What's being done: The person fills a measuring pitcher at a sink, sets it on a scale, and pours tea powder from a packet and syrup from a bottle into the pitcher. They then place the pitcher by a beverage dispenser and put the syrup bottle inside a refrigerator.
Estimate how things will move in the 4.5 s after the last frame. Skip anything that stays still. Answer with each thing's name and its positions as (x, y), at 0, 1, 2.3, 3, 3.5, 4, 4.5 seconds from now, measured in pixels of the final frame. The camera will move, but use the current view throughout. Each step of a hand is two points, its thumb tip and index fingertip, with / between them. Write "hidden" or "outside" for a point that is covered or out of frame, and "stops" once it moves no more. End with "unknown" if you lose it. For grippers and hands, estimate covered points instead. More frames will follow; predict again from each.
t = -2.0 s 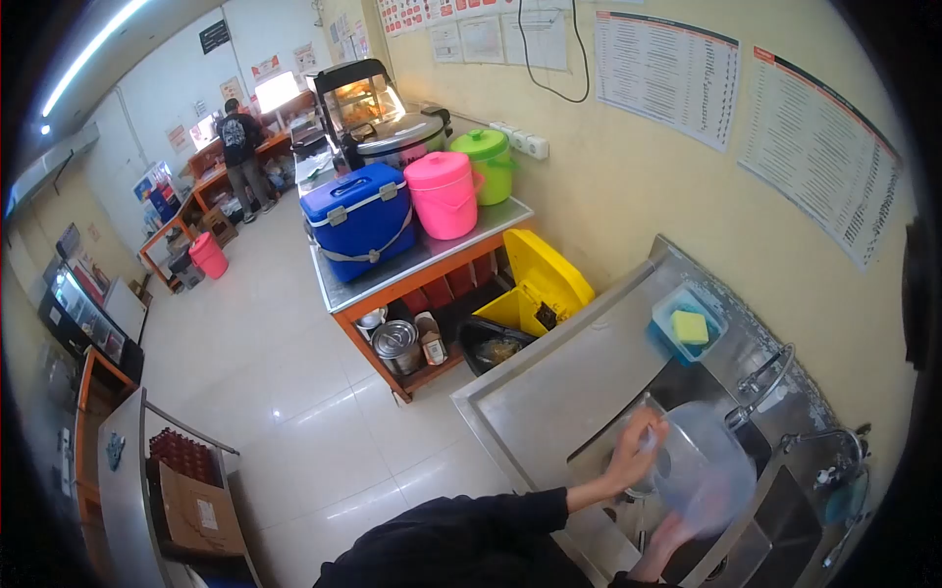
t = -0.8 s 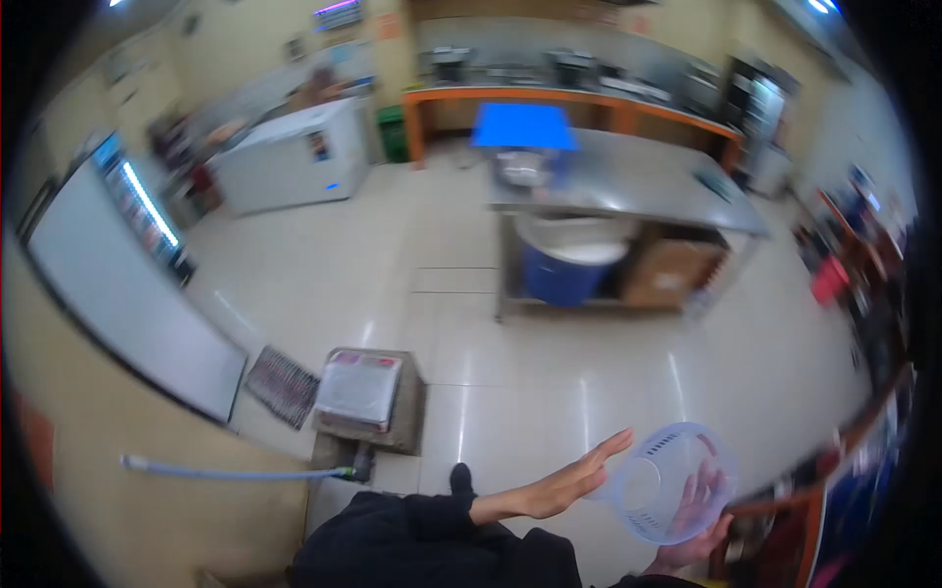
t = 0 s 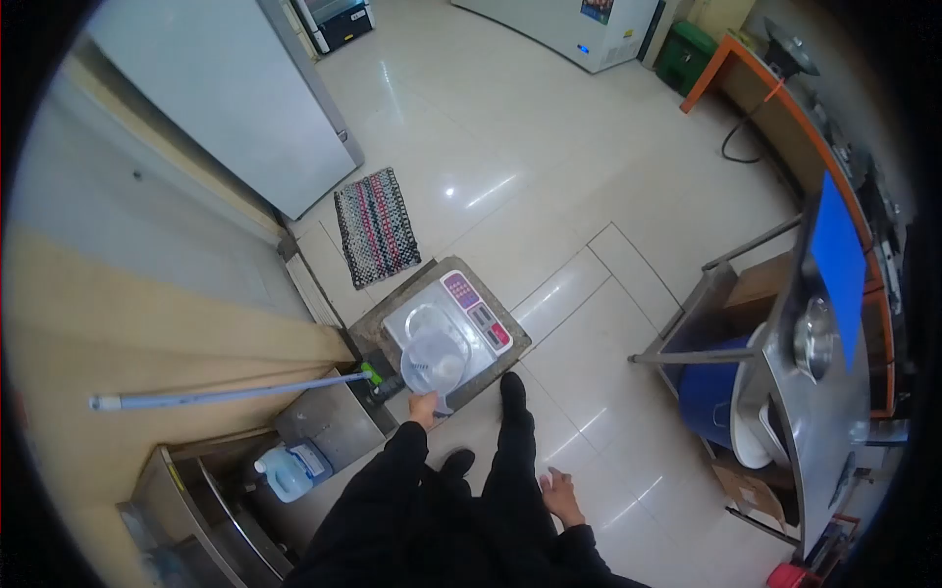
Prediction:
left hand: (437, 392)/(433, 385) (390, 334)/(398, 329) (507, 333)/(528, 347) (501, 356)/(525, 368) (500, 356)/(525, 373) (499, 364)/(519, 383) (489, 480)/(506, 474)
right hand: (541, 477)/(550, 467) (466, 294)/(455, 280) (472, 289)/(458, 280) (473, 294)/(455, 277) (472, 295)/(457, 277) (524, 337)/(524, 315) (596, 565)/(600, 562)

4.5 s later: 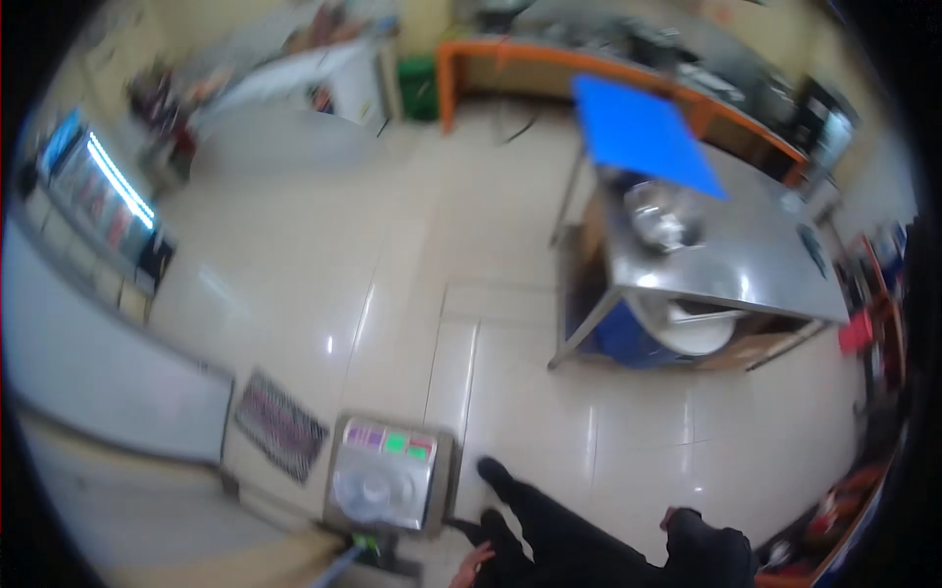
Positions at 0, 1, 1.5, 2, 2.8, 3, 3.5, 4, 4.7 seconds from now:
left hand: (476, 561)/(492, 546) (750, 446)/(740, 441) unknown
right hand: (662, 530)/(665, 524) (791, 476)/(787, 476) unknown

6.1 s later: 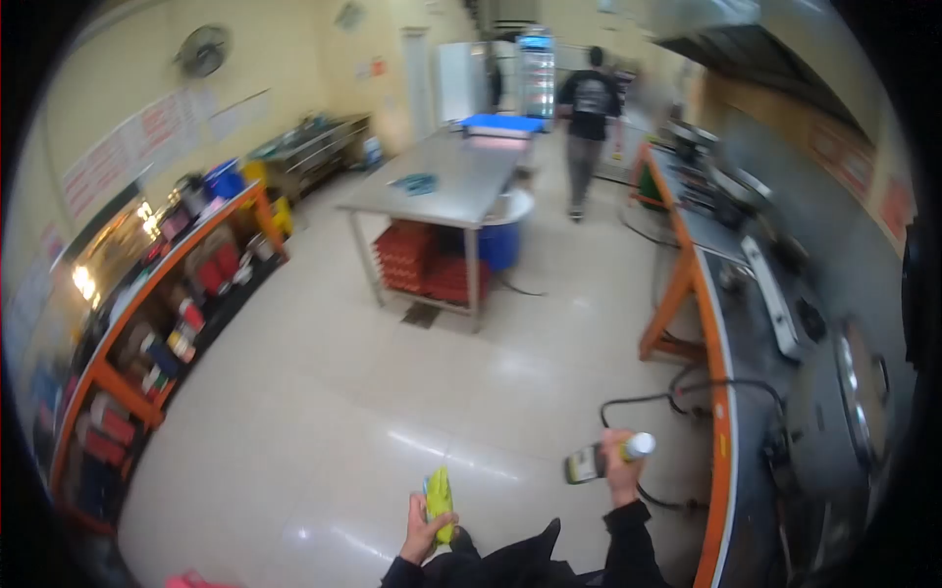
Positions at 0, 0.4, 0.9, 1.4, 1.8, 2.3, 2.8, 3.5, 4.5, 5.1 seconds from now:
green Nestea tea powder packet: (439, 503) (323, 388) (298, 317) (273, 278) (264, 243) (268, 209) (284, 185) (334, 144) (392, 109) (414, 108)
dark syrup bottle with white cap: (603, 459) (367, 396) (314, 322) (297, 275) (288, 240) (287, 212) (301, 191) (345, 155) (394, 122) (439, 129)
left hand: (455, 516)/(439, 506) (337, 405)/(316, 399) (307, 318)/(295, 320) (273, 275)/(271, 280) (253, 237)/(260, 242) (259, 207)/(262, 211) (277, 188)/(276, 189) (328, 146)/(329, 144) (391, 109)/(391, 109) (412, 106)/(412, 106)
right hand: (609, 435)/(612, 446) (327, 371)/(334, 372) (287, 307)/(303, 311) (273, 275)/(282, 276) (270, 240)/(271, 244) (272, 209)/(272, 212) (288, 180)/(290, 185) (339, 142)/(341, 145) (394, 109)/(397, 110) (440, 113)/(442, 113)

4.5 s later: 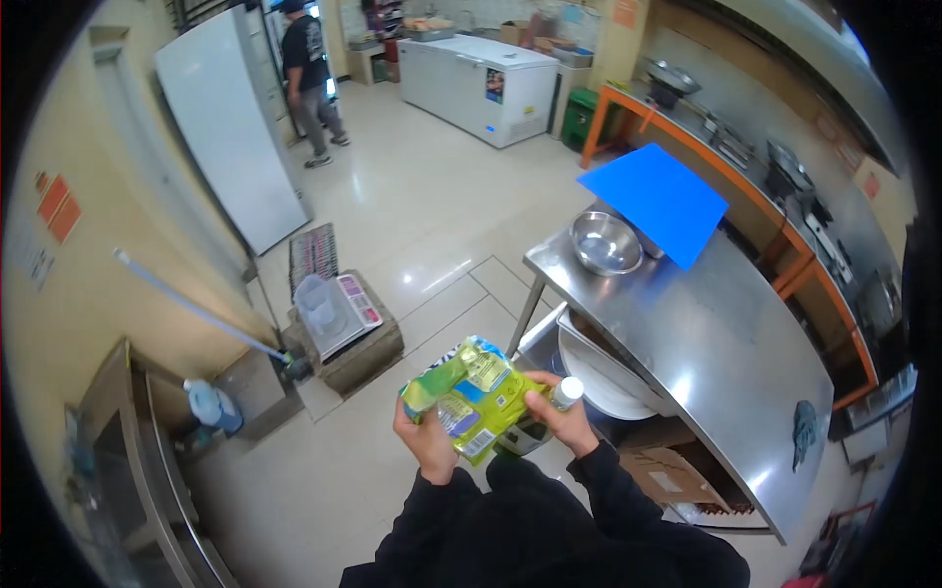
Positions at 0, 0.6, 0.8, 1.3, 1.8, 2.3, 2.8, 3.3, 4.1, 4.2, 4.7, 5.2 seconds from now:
green Nestea tea powder packet: (468, 397) (405, 268) (410, 244) (386, 224) (356, 209) (321, 214) (357, 243) (333, 263) (304, 282) (304, 282) stops
dark syrup bottle with white cap: (536, 420) (649, 306) (652, 299) (655, 297) (655, 297) (655, 297) (655, 297) (655, 297) hidden hidden hidden hidden
left hand: (432, 393)/(426, 388) (379, 262)/(378, 260) (389, 239)/(385, 245) (368, 210)/(371, 221) (347, 208)/(335, 201) (299, 217)/(300, 221) (333, 235)/(344, 239) (313, 264)/(326, 269) (311, 295)/(325, 297) (309, 296)/(325, 298) (304, 292)/(321, 293) (300, 297)/(317, 295)
right hand: (527, 395)/(521, 382) (675, 267)/(676, 264) (673, 250)/(675, 260) (544, 188)/(554, 188) (375, 193)/(373, 198) (343, 195)/(335, 206) (398, 233)/(390, 241) (340, 264)/(345, 263) (311, 282)/(310, 268) (307, 282)/(307, 268) (296, 284)/(299, 273) (298, 288)/(294, 278)

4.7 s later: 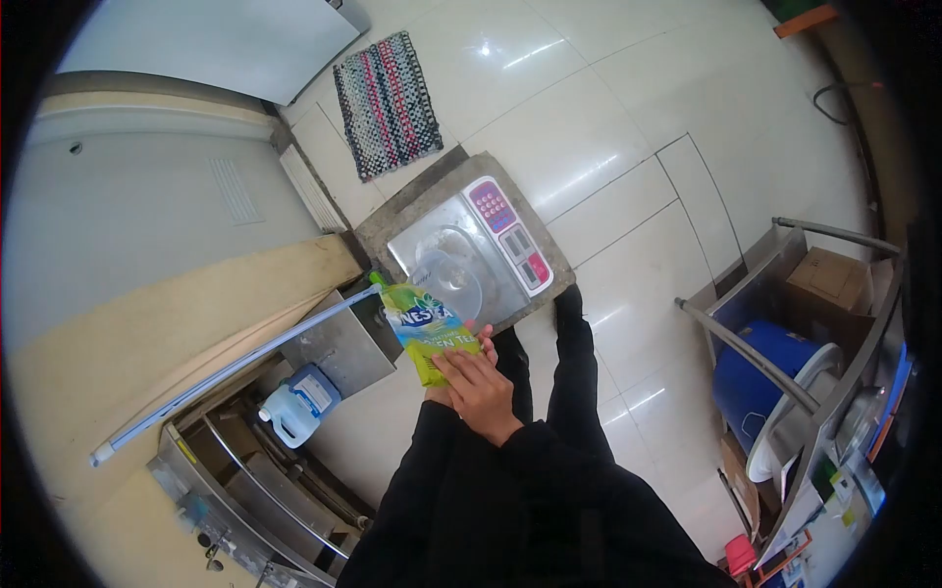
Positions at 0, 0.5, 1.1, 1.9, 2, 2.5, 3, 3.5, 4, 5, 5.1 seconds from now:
left hand: (438, 329)/(474, 318) (429, 331)/(466, 321) (430, 336)/(468, 325) (438, 329)/(464, 319) (439, 326)/(465, 316) (445, 327)/(472, 319) (435, 328)/(469, 316) (419, 334)/(462, 315) (419, 335)/(461, 315) (427, 335)/(463, 318) (429, 340)/(464, 321)
right hand: (442, 386)/(440, 356) (448, 392)/(433, 373) (464, 397)/(449, 361) (473, 394)/(458, 357) (476, 392)/(461, 357) (481, 395)/(467, 359) (479, 394)/(466, 361) (472, 400)/(460, 365) stops

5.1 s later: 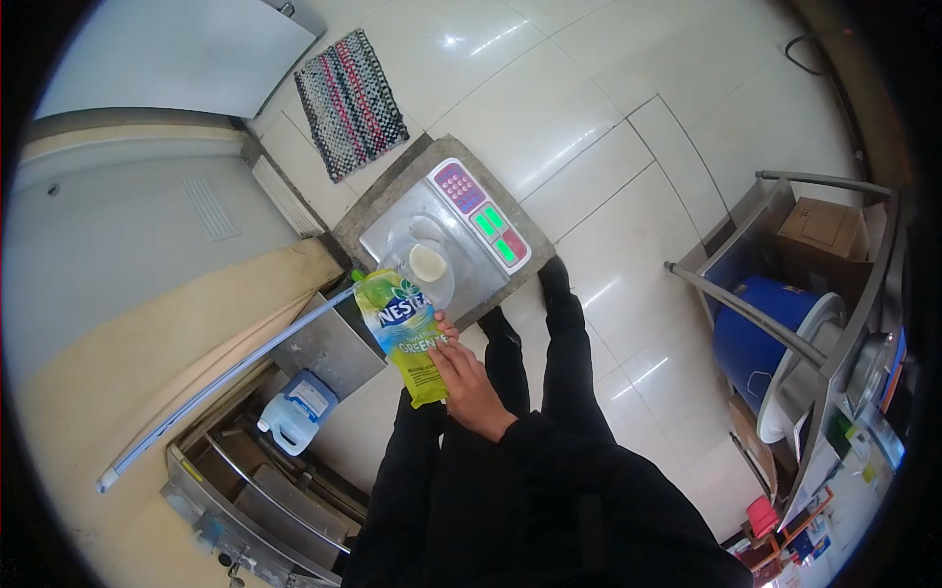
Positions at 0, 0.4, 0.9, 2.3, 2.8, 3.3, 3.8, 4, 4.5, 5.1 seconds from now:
green Nestea tea powder packet: (403, 332) (406, 333) (413, 325) (409, 332) (419, 325) (436, 318) (414, 335) (415, 332) (410, 336) (408, 332)
left hand: (403, 328)/(437, 305) (396, 319)/(438, 297) (413, 315)/(441, 299) (405, 316)/(439, 297) (417, 313)/(440, 300) (425, 311)/(444, 300) (417, 316)/(443, 300) (423, 315)/(446, 300) (408, 314)/(445, 299) (412, 313)/(444, 299)
right hand: (453, 386)/(435, 351) (451, 385)/(435, 351) (457, 378)/(441, 345) (457, 384)/(437, 351) (465, 375)/(448, 346) (479, 375)/(468, 345) (465, 385)/(450, 355) (465, 382)/(448, 352) (457, 383)/(441, 355) (456, 377)/(442, 345)

